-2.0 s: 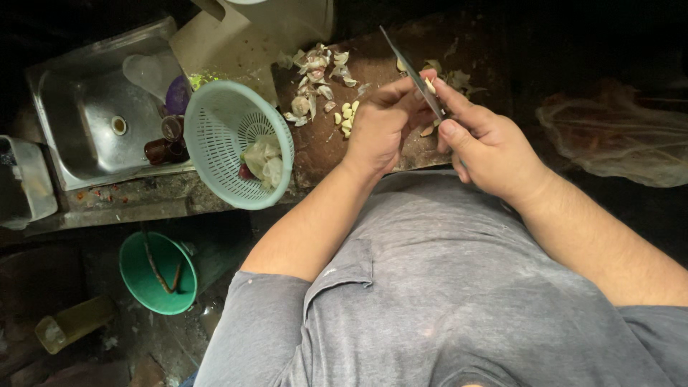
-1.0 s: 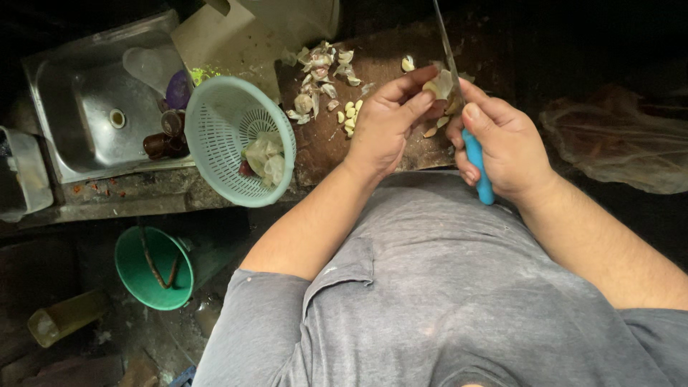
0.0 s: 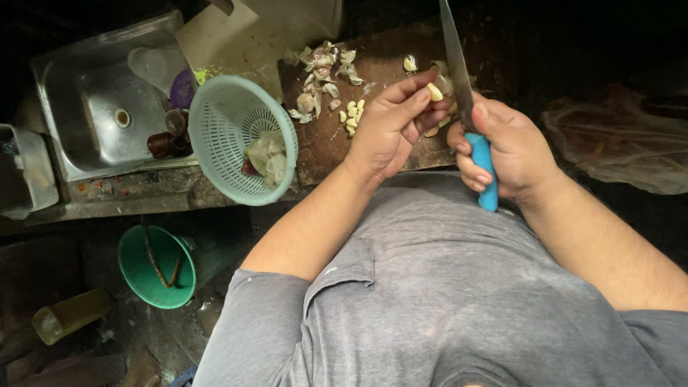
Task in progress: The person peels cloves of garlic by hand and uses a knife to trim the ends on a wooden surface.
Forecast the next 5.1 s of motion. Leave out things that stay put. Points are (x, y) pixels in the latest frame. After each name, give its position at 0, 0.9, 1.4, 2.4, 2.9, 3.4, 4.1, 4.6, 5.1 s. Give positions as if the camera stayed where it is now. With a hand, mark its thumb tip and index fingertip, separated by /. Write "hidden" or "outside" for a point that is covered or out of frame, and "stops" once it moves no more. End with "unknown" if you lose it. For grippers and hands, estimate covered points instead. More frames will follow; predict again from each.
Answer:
knife with blue handle: (467, 105) (460, 117) (456, 116) (466, 114) (476, 109) (493, 104) (490, 103) stops
garlic clove: (434, 92) (349, 97) hidden hidden hidden hidden hidden hidden hidden
left hand: (423, 95)/(434, 76) (354, 99)/(355, 84) (366, 140)/(374, 130) (386, 76)/(389, 71) (395, 65)/(401, 55) (410, 83)/(417, 69) (403, 78)/(413, 65) (412, 109)/(411, 104) (408, 100)/(414, 97)
right hand: (481, 101)/(443, 94) (458, 118)/(462, 89) (453, 114)/(453, 96) (463, 113)/(461, 100) (475, 106)/(468, 92) (492, 105)/(482, 95) (489, 104)/(478, 92) stops

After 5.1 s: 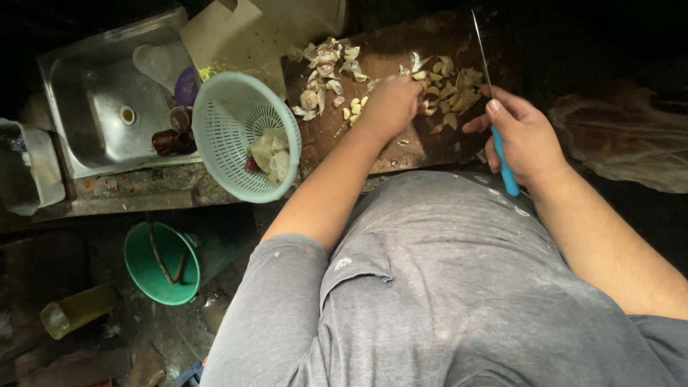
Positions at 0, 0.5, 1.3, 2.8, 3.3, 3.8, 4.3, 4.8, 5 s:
knife with blue handle: (492, 101) (490, 97) (480, 88) (451, 105) (447, 105) (448, 101) (459, 97) (452, 100) (452, 100)
garlic clove: hidden hidden hidden (441, 94) (442, 95) (440, 98) (439, 91) (437, 90) (432, 84)
left hand: (413, 97)/(419, 94) (419, 112)/(416, 110) (430, 94)/(426, 82) (439, 106)/(432, 97) (434, 113)/(440, 98) (435, 113)/(433, 103) (434, 100)/(434, 82) (430, 108)/(433, 88) (433, 98)/(435, 85)
right hand: (491, 102)/(481, 87) (488, 100)/(479, 85) (481, 93)/(468, 77) (456, 120)/(444, 88) (457, 130)/(445, 94) (461, 121)/(444, 95) (474, 103)/(441, 91) (464, 114)/(447, 88) (464, 113)/(449, 89)

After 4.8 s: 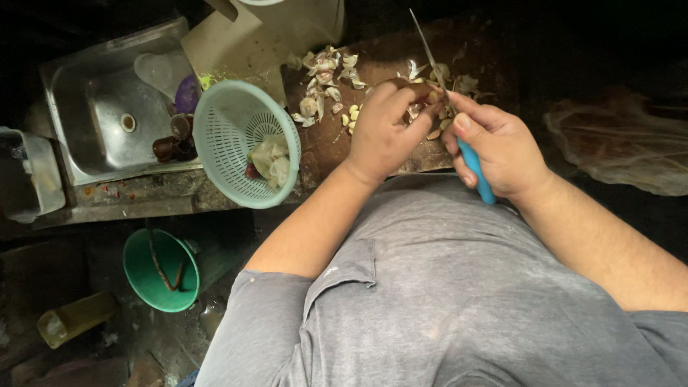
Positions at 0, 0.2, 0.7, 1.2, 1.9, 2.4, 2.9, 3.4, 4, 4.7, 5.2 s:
knife with blue handle: (450, 105) (451, 106) (458, 99) (434, 113) (437, 111) (437, 110) (444, 107) (450, 107) (451, 111) (454, 113) (465, 107)
garlic clove: (435, 96) (430, 90) (421, 90) (427, 92) (430, 90) (430, 89) (430, 95) (431, 96) (432, 95) (434, 102) (429, 104)
left hand: (429, 114)/(431, 94) (432, 104)/(434, 91) (416, 99)/(432, 81) (423, 104)/(433, 93) (423, 101)/(436, 92) (424, 100)/(436, 92) (422, 103)/(436, 88) (428, 101)/(437, 87) (427, 101)/(433, 85) (425, 105)/(434, 87) (424, 111)/(432, 86)
right hand: (462, 120)/(445, 94) (463, 118)/(447, 95) (463, 116)/(457, 78) (442, 140)/(437, 85) (446, 138)/(439, 85) (446, 137)/(439, 82) (455, 129)/(438, 91) (461, 126)/(444, 91) (461, 131)/(444, 90) (464, 127)/(447, 99) (476, 119)/(457, 89)

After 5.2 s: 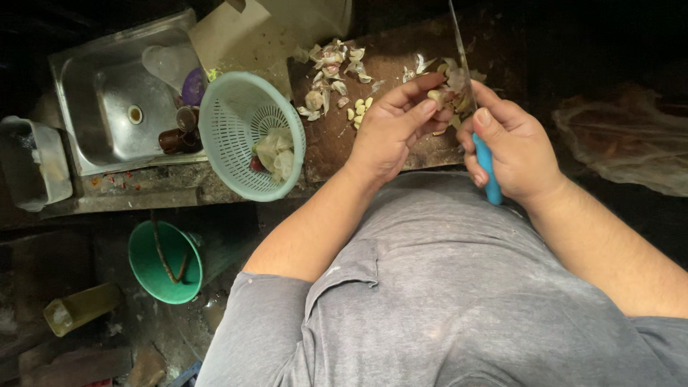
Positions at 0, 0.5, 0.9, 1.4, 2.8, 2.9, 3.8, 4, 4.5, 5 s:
knife with blue handle: (472, 101) (473, 99) (448, 108) (444, 110) (460, 102) (459, 106) (492, 102) (494, 108) (505, 101) (505, 104)
garlic clove: (435, 98) (428, 94) (429, 94) (434, 99) (367, 111) hidden hidden hidden hidden hidden
left hand: (429, 104)/(439, 79) (422, 98)/(429, 80) (428, 99)/(431, 83) (427, 106)/(429, 90) (389, 101)/(391, 90) (373, 106)/(374, 97) (392, 134)/(395, 117) (393, 132)/(394, 115) (451, 103)/(455, 99) (437, 97)/(443, 92)
right hand: (482, 113)/(464, 83) (478, 109)/(479, 67) (454, 133)/(451, 85) (455, 136)/(441, 96) (463, 117)/(455, 81) (460, 117)/(452, 87) (490, 99)/(484, 76) (494, 99)/(481, 87) (506, 94)/(495, 89) (506, 98)/(491, 109)

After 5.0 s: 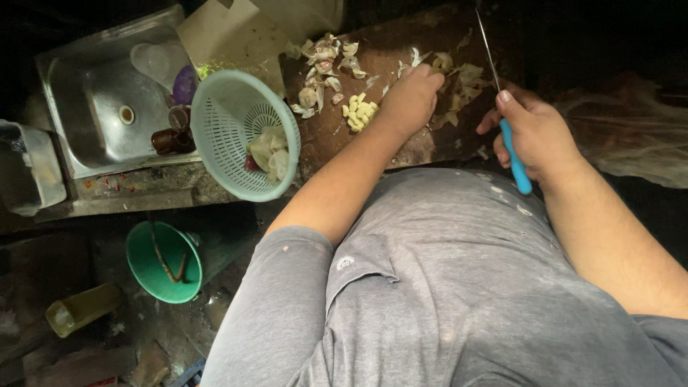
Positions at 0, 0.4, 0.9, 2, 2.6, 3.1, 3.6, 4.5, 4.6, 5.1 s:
knife with blue handle: (501, 99) (497, 98) (476, 99) (452, 104) (456, 99) (455, 105) (455, 102) (468, 92) (458, 93) (434, 108)
garlic clove: hidden hidden (438, 82) (453, 87) (451, 90) (446, 99) (440, 96) (424, 93) stops
left hand: (432, 92)/(438, 87) (443, 104)/(447, 100) (439, 83)/(451, 78) (440, 87)/(442, 87) (440, 94)/(440, 92) (433, 102)/(433, 102) (429, 86)/(434, 82) (425, 104)/(435, 69) (423, 98)/(432, 70) (425, 102)/(429, 75)
right hand: (502, 92)/(487, 103) (496, 91)/(483, 89) (477, 105)/(467, 79) (453, 127)/(457, 75) (465, 132)/(454, 84) (470, 132)/(452, 90) (471, 118)/(446, 91) (471, 102)/(458, 70) (463, 109)/(464, 63) (445, 130)/(434, 75)

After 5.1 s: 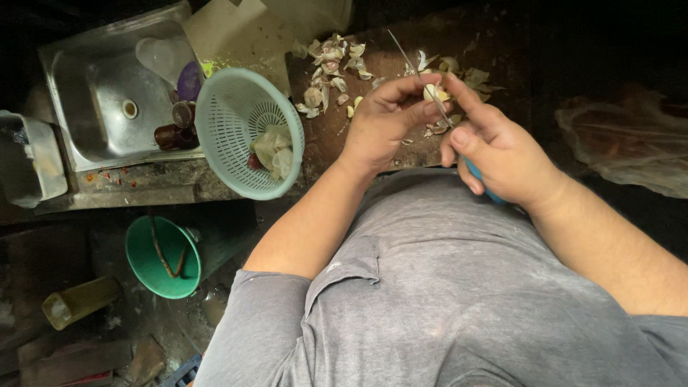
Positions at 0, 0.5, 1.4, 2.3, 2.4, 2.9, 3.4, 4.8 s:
knife with blue handle: (443, 112) (437, 113) (466, 102) (458, 111) (460, 108) (459, 104) (467, 100) (493, 106)
garlic clove: (434, 94) (431, 99) (436, 106) (434, 105) (430, 104) (426, 99) (367, 73) hidden
left hand: (433, 105)/(438, 78) (429, 111)/(432, 88) (432, 112)/(433, 87) (427, 111)/(432, 93) (423, 105)/(430, 88) (416, 95)/(429, 82) (369, 82)/(368, 68) (426, 90)/(429, 86)
right hand: (454, 133)/(444, 79) (450, 143)/(436, 95) (476, 114)/(458, 85) (474, 119)/(440, 100) (477, 114)/(439, 98) (473, 110)/(445, 86) (471, 103)/(461, 82) (495, 95)/(482, 109)

